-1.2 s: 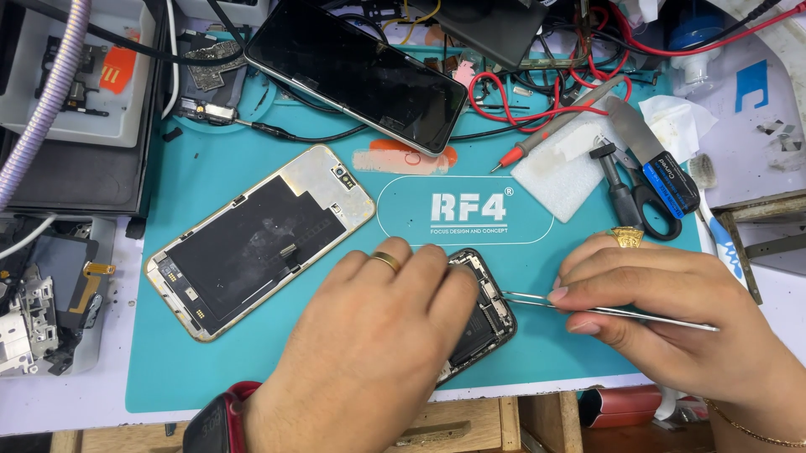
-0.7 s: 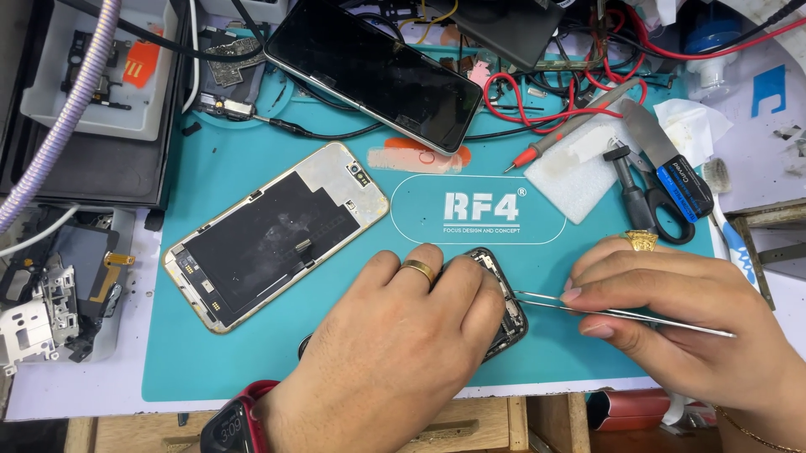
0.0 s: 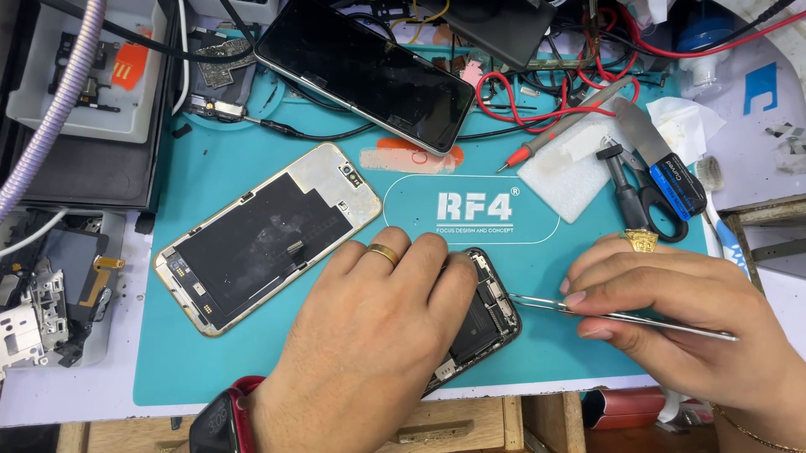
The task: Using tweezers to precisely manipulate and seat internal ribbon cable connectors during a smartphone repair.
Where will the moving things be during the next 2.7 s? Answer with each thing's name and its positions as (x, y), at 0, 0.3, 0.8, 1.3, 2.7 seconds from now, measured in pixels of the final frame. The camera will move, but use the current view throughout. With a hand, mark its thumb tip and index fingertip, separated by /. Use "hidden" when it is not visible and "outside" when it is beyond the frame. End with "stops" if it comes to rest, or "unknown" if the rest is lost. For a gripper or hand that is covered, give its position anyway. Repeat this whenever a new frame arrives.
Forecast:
metal tweezers: (623, 317) (620, 317) (618, 319) (623, 309) (662, 392)
left hand: (437, 293)/(450, 277) (439, 296)/(452, 277) (436, 296)/(450, 282) (433, 290)/(447, 282) (536, 384)/(514, 388)
right hand: (586, 329)/(574, 312) (580, 329)/(571, 311) (577, 322)/(565, 314) (580, 311)/(567, 303) (673, 415)/(630, 383)

